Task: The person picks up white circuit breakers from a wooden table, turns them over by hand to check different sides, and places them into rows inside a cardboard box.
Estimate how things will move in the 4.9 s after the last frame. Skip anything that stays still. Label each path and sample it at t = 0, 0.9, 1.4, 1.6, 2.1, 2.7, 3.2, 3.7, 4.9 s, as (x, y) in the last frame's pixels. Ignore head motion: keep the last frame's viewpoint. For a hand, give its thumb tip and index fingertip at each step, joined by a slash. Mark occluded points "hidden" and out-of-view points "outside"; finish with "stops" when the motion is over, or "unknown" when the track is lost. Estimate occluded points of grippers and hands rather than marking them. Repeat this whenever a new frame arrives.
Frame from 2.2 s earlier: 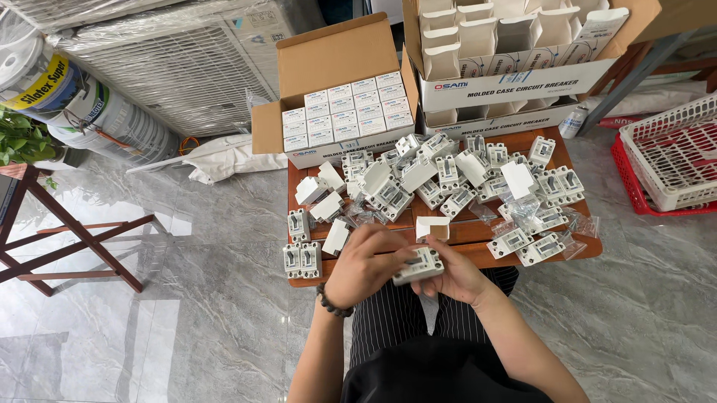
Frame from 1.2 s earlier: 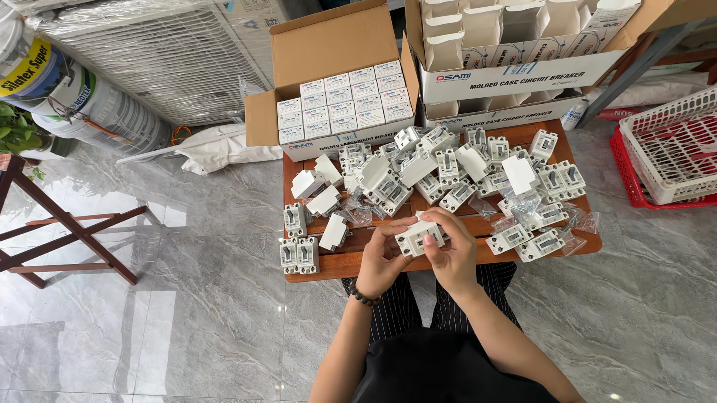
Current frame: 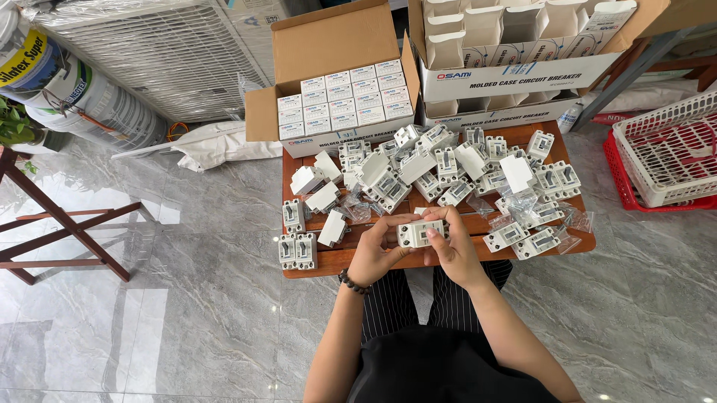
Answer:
white circuit breaker: (421, 234) (410, 225) (408, 220) (411, 222) (418, 217) (417, 222) (416, 220) (412, 226) (413, 226)
left hand: (414, 248)/(410, 221) (399, 235)/(393, 200) (405, 235)/(386, 209) (410, 237)/(389, 211) (400, 240)/(391, 207) (391, 235)/(379, 204) (390, 233)/(387, 211) (395, 240)/(380, 228) (384, 228)/(385, 211)
right hand: (428, 227)/(427, 221) (423, 240)/(429, 211) (431, 229)/(430, 202) (431, 230)/(428, 205) (453, 220)/(445, 204) (441, 226)/(444, 215) (439, 231)/(446, 226) (437, 236)/(444, 232) (430, 228)/(441, 215)

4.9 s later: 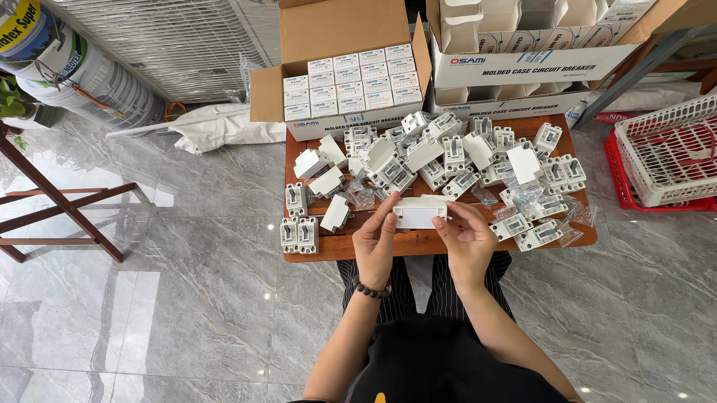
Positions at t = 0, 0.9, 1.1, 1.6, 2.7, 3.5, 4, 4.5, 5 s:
white circuit breaker: (419, 214) (406, 213) (409, 214) (423, 223) (429, 227) (444, 211) (449, 213) (430, 213) (430, 213)
small white product box: (435, 199) (435, 199) (435, 199) (435, 199) (435, 199) (435, 199) (435, 199) (438, 216) (436, 214)
left hand: (391, 215)/(392, 198) (386, 217)/(379, 198) (388, 221)/(385, 203) (408, 237)/(397, 216) (417, 240)/(412, 216) (427, 220)/(427, 193) (441, 224)/(442, 198) (417, 221)/(424, 196) (419, 216)/(430, 192)
right hand: (436, 217)/(448, 204) (429, 230)/(436, 210) (428, 234)/(435, 220) (448, 226)/(454, 230) (438, 221)/(451, 214) (443, 219)/(447, 201) (436, 221)/(451, 199) (437, 219)/(448, 199) (436, 218)/(445, 194)

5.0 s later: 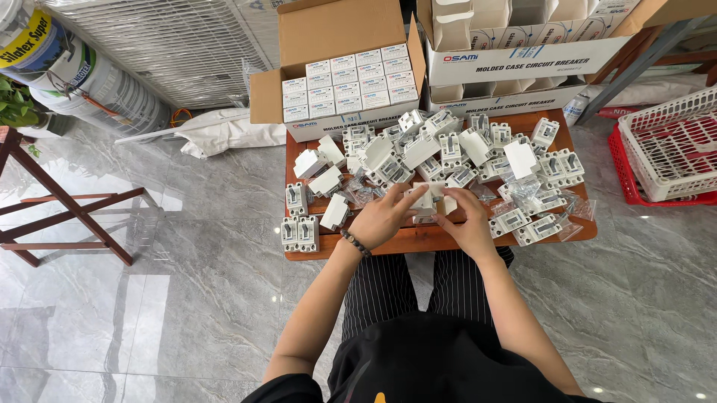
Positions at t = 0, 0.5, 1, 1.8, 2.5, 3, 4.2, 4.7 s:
white circuit breaker: (427, 208) (426, 208) (423, 208) (398, 206) (394, 204) (394, 204) hidden hidden
small white product box: (429, 207) (424, 203) (422, 200) (397, 197) (397, 188) stops
small clear bag of screws: (483, 193) (483, 193) (483, 193) (483, 193) (480, 187) (476, 189) (419, 190) (412, 188)
left hand: (416, 211)/(425, 187) (416, 213)/(426, 199) (411, 214)/(422, 203) (389, 218)/(395, 202) (374, 211)/(376, 200) (375, 212)/(381, 204) (422, 206)/(419, 202) (407, 197)/(410, 202)
right hand: (433, 214)/(442, 189) (431, 219)/(438, 189) (429, 219)/(435, 189) (452, 206)/(472, 198) (451, 214)/(473, 197) (467, 205)/(468, 203) (422, 204)/(422, 203) (414, 207)/(412, 199)

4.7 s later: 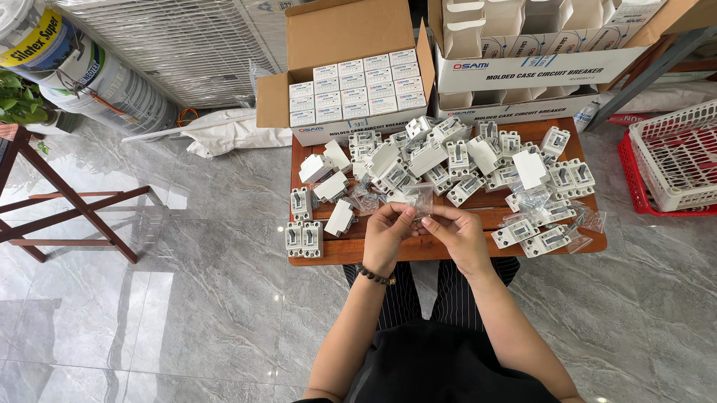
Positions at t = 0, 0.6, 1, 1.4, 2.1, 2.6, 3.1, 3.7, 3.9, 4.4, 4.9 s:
small clear bag of screws: (418, 201) (427, 202) (421, 212) (419, 208) (417, 214) (409, 215) hidden hidden hidden hidden hidden
left hand: (412, 207)/(415, 211) (424, 219)/(426, 207) (414, 211)/(414, 203) (410, 209)/(411, 209) (401, 219)/(417, 207) (403, 215)/(397, 209) (407, 216)/(410, 212) (411, 224)/(415, 209) (411, 227)/(414, 213) (378, 220)/(381, 214) (387, 217)/(397, 201)
right hand: (419, 218)/(418, 210) (424, 212)/(426, 198) (429, 210)/(427, 200) (422, 221)/(429, 201) (425, 214)/(424, 205) (420, 211)/(422, 204) (417, 216)/(414, 204) (417, 218)/(416, 204) (417, 217)/(417, 203) (408, 214)/(408, 209) (410, 214)/(409, 199)

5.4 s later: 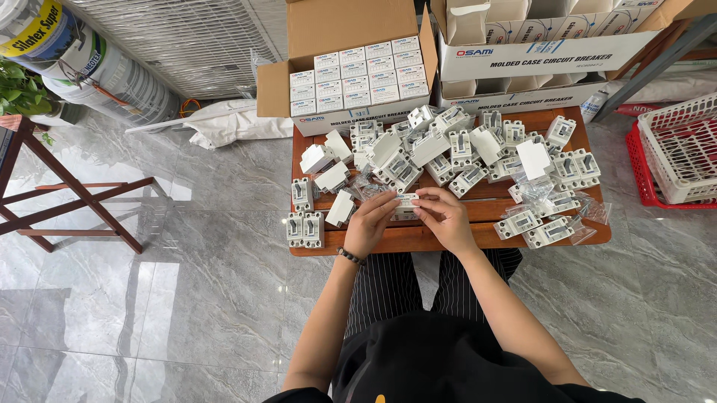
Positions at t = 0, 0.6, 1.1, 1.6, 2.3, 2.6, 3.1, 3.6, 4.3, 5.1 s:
small white product box: (406, 206) (406, 206) (351, 151) (302, 54) (305, 64) (302, 64) (302, 64) (302, 64) hidden hidden
OSAMI carton of empty boxes: (540, 25) (540, 25) (540, 25) (540, 25) (540, 25) (540, 25) (540, 25) (545, 6) outside (346, 43)
small white product box: (466, 26) (466, 26) (466, 26) (466, 26) (466, 26) (466, 26) (466, 26) (466, 26) (304, 36) (284, 82)
left hand: (393, 209)/(402, 200) (402, 217)/(404, 208) (350, 168)/(351, 140) (281, 63)/(295, 44) (301, 80)/(307, 57) (335, 81)/(335, 60) (459, 229)/(469, 219) (435, 196)/(443, 185) (397, 211)/(403, 201) (332, 154)/(334, 147)
right hand: (412, 209)/(410, 199) (414, 217)/(410, 210) (429, 231)/(425, 217) (434, 226)/(430, 220) (430, 226)/(426, 221) (429, 224)/(425, 221) (528, 121)/(537, 115) (569, 31)/(578, 58) (410, 27)/(451, 49) (364, 82)/(400, 104)

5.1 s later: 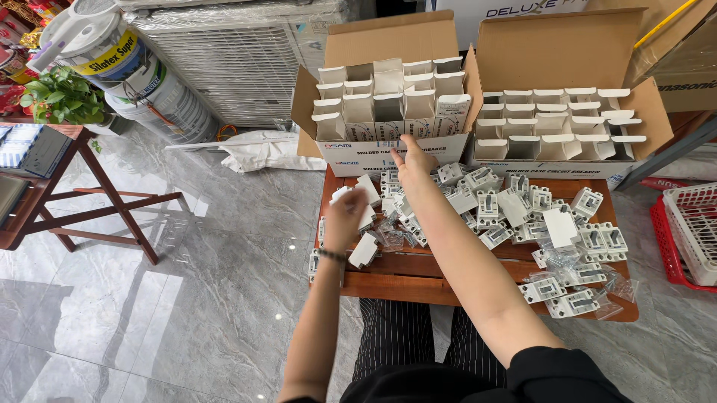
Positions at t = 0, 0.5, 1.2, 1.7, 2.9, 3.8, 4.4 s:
OSAMI carton of empty boxes: (389, 98) (390, 96) (390, 117) stops
small white product box: (328, 127) (327, 114) (394, 261) (396, 254) (398, 263) stops
white circuit breaker: (560, 226) (560, 226) (560, 226) (560, 226) (558, 227) (453, 274) (453, 278)
left hand: (366, 198)/(368, 192) (350, 126)/(347, 124) (405, 271)/(417, 265) (409, 275)/(414, 265) (399, 292)/(400, 293) (465, 289)/(461, 275) (454, 271)/(445, 276)
right hand: (402, 135)/(431, 157) (408, 126)/(413, 144) (406, 282)/(407, 262) (409, 272)/(414, 254) (544, 239)/(577, 238) (470, 266)/(454, 250) (466, 267)/(454, 253)

